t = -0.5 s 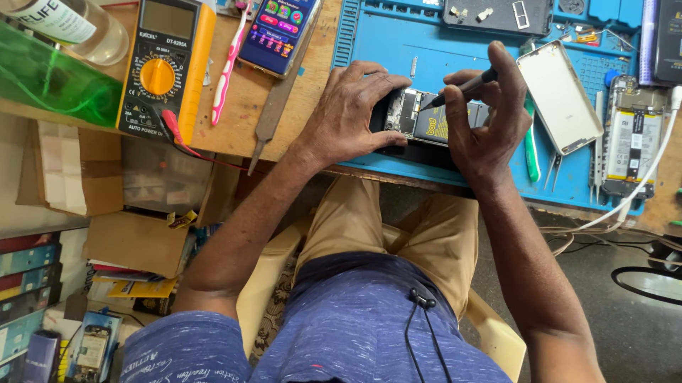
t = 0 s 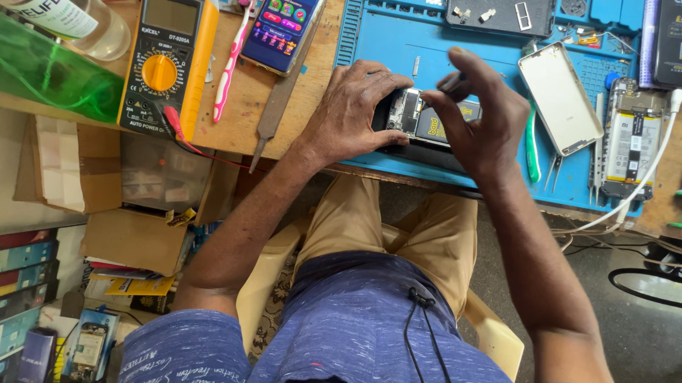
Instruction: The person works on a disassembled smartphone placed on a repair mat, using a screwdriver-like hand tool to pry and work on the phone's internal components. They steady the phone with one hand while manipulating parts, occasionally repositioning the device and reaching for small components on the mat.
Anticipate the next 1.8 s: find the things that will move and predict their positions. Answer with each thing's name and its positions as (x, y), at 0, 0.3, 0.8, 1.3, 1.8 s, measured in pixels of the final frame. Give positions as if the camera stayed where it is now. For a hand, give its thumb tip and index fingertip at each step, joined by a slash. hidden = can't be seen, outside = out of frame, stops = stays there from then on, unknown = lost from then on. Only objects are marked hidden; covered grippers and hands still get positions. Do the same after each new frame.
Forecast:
black precision screwdriver: (452, 86) (442, 77) (451, 69) (447, 68) (452, 74)
left hand: (408, 149)/(410, 82) (423, 112)/(436, 44) (439, 103)/(451, 40) (447, 100)/(471, 37) (448, 104)/(470, 56)
right hand: (424, 96)/(456, 53) (438, 84)/(449, 31) (437, 82)/(441, 32) (432, 88)/(442, 39) (433, 91)/(451, 34)

